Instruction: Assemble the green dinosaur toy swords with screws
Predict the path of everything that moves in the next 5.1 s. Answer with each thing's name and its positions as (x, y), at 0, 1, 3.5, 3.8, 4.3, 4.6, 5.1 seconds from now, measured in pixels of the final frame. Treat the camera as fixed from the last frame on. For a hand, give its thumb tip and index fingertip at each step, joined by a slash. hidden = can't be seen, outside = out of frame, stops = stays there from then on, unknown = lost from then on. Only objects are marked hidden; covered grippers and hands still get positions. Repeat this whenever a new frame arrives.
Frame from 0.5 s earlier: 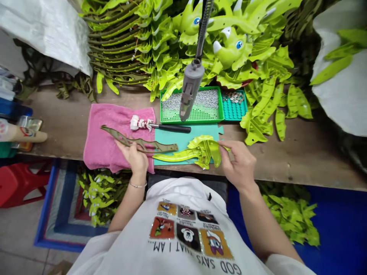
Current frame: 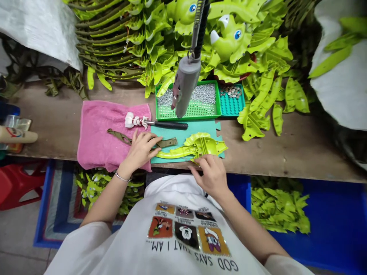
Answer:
green dinosaur shell half, hollow side: (198, 147) (203, 141) outside outside outside hidden hidden
olive openwork blade strip: (140, 142) (155, 147) outside stops
green dinosaur shell half, hollow side: hidden hidden hidden (217, 143) (208, 142) (207, 140) (203, 141)
olive openwork blade strip: hidden hidden hidden hidden (17, 89) (87, 132) (76, 122)
left hand: (158, 147)/(161, 138) (182, 153)/(186, 144) (78, 94)/(83, 93) unknown
right hand: (193, 163)/(195, 162) (195, 159)/(195, 146) (242, 110)/(235, 106) (186, 152)/(174, 141) (183, 153)/(170, 142) (188, 153)/(171, 141) (223, 146)/(215, 137)

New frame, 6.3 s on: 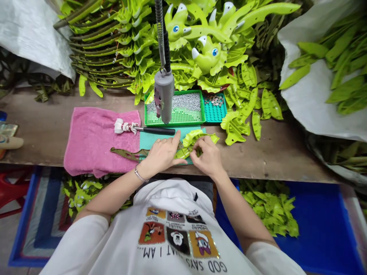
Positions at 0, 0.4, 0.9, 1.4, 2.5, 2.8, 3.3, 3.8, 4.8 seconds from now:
green dinosaur shell half, hollow side: (191, 143) (197, 145) (198, 143) (196, 142) (195, 142) (195, 141) (194, 142) (187, 146) (179, 147)
olive openwork blade strip: (140, 155) (152, 165) (149, 160) (151, 152) (147, 148) (152, 147) (152, 148) (146, 150) (136, 147)
left hand: (185, 162)/(180, 132) (198, 170)/(194, 139) (194, 163)/(196, 136) (179, 158)/(181, 144) (175, 152)/(181, 142) (180, 152)/(185, 142) (181, 153)/(187, 142) (172, 154)/(180, 143) (170, 153)/(172, 140)
right hand: (195, 150)/(194, 151) (209, 152)/(203, 148) (203, 155)/(193, 150) (203, 155)/(193, 146) (204, 155)/(195, 141) (201, 155)/(192, 143) (198, 156)/(188, 144) (201, 159)/(193, 146) (189, 156)/(190, 158)

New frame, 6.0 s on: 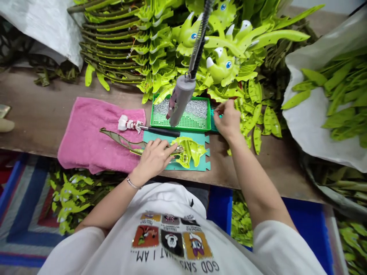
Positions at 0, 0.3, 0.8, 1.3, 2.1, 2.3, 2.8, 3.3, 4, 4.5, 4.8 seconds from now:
olive openwork blade strip: (136, 146) (137, 147) (141, 149) (142, 148) (142, 149) (142, 149) (142, 149) (141, 149) (143, 149) stops
left hand: (173, 156)/(177, 144) (173, 157)/(177, 145) (170, 158)/(175, 143) (179, 155)/(180, 153) (180, 158)/(180, 161) (181, 156)/(180, 158) (179, 157)/(181, 155) (177, 158)/(180, 152) (176, 163)/(182, 152) (175, 167)/(184, 163) (176, 167)/(184, 164)
right hand: (216, 113)/(217, 109) (187, 160)/(192, 155) (186, 159)/(187, 153) (183, 163)/(186, 154) (171, 162)/(186, 141) (174, 159)/(187, 139) (181, 160)/(182, 150) (184, 161)/(183, 151) (184, 160)/(182, 149) (184, 174)/(182, 170) (186, 174)/(181, 172)

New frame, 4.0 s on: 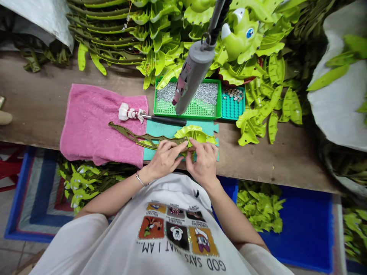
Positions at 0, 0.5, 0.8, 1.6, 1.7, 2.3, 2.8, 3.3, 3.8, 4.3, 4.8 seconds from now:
left hand: (182, 154)/(189, 143) (181, 158)/(190, 154) (182, 158)/(190, 155) (181, 158)/(186, 158) (182, 160)/(187, 159) (182, 162)/(187, 159) (182, 163)/(187, 159) (182, 164)/(189, 160) (184, 163)/(190, 156) (185, 161)/(190, 156) (186, 165)/(192, 155)
right hand: (190, 151)/(188, 139) (191, 166)/(189, 161) (193, 165)/(188, 163) (195, 159)/(193, 156) (194, 158)/(195, 154) (197, 162)/(196, 161) (194, 157)/(197, 160) (196, 156)/(198, 160) stops

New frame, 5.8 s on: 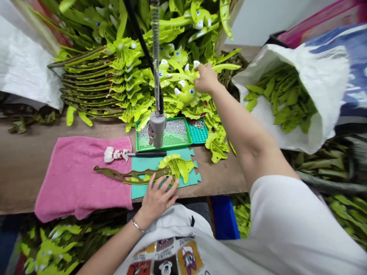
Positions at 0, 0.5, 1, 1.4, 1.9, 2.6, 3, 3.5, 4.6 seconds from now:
green dinosaur shell half, hollow side: (172, 167) (173, 167) (173, 171) (171, 177) (172, 174) (172, 174) (172, 174) (166, 175) hidden
olive openwork blade strip: (131, 176) (133, 178) (135, 179) (125, 177) (128, 176) (128, 174) (128, 174) (126, 182) (123, 171)
green dinosaur shell half with blue eye: (218, 144) (221, 139) (196, 155) (171, 171) (172, 169) (172, 169) (172, 168) (169, 168) (173, 167)
left hand: (176, 195)/(179, 182) (176, 195)/(179, 183) (174, 199)/(171, 190) (156, 183)/(155, 168) (159, 180)/(157, 169) (160, 179)/(160, 170) (161, 178)/(161, 170) (159, 179)/(159, 169) (119, 181)/(127, 175)
right hand: (196, 77)/(196, 78) (218, 156)/(220, 146) unknown

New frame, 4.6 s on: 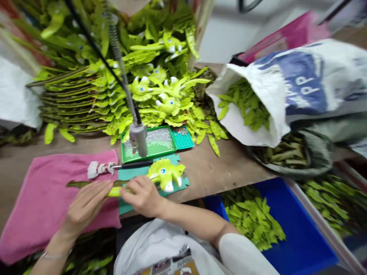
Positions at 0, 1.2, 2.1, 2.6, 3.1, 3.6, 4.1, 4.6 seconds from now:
olive openwork blade strip: (109, 185) (118, 188) (114, 190) (114, 189) (114, 189) (114, 190) (113, 189) (104, 181)
green dinosaur shell half with blue eye: (161, 174) (158, 181) (156, 182) (156, 183) (155, 184) (156, 186) (155, 185) (137, 190)
wide olive openwork blade strip: hidden hidden (207, 156) (200, 157) (205, 158) (202, 159) (202, 162) (195, 172)
left hand: (104, 196)/(113, 188) (163, 197)/(158, 173) (163, 199)/(158, 176) (162, 200)/(159, 176) (161, 200)/(160, 178) (160, 201)/(160, 179) (161, 203)/(159, 182) (148, 200)/(150, 184)
right hand: (123, 195)/(120, 195) (204, 118)/(203, 114) (180, 181)/(176, 167) (177, 183)/(174, 169) (179, 184)/(174, 173) (178, 171)/(175, 175) (170, 182)/(174, 176) (166, 196)/(166, 185)

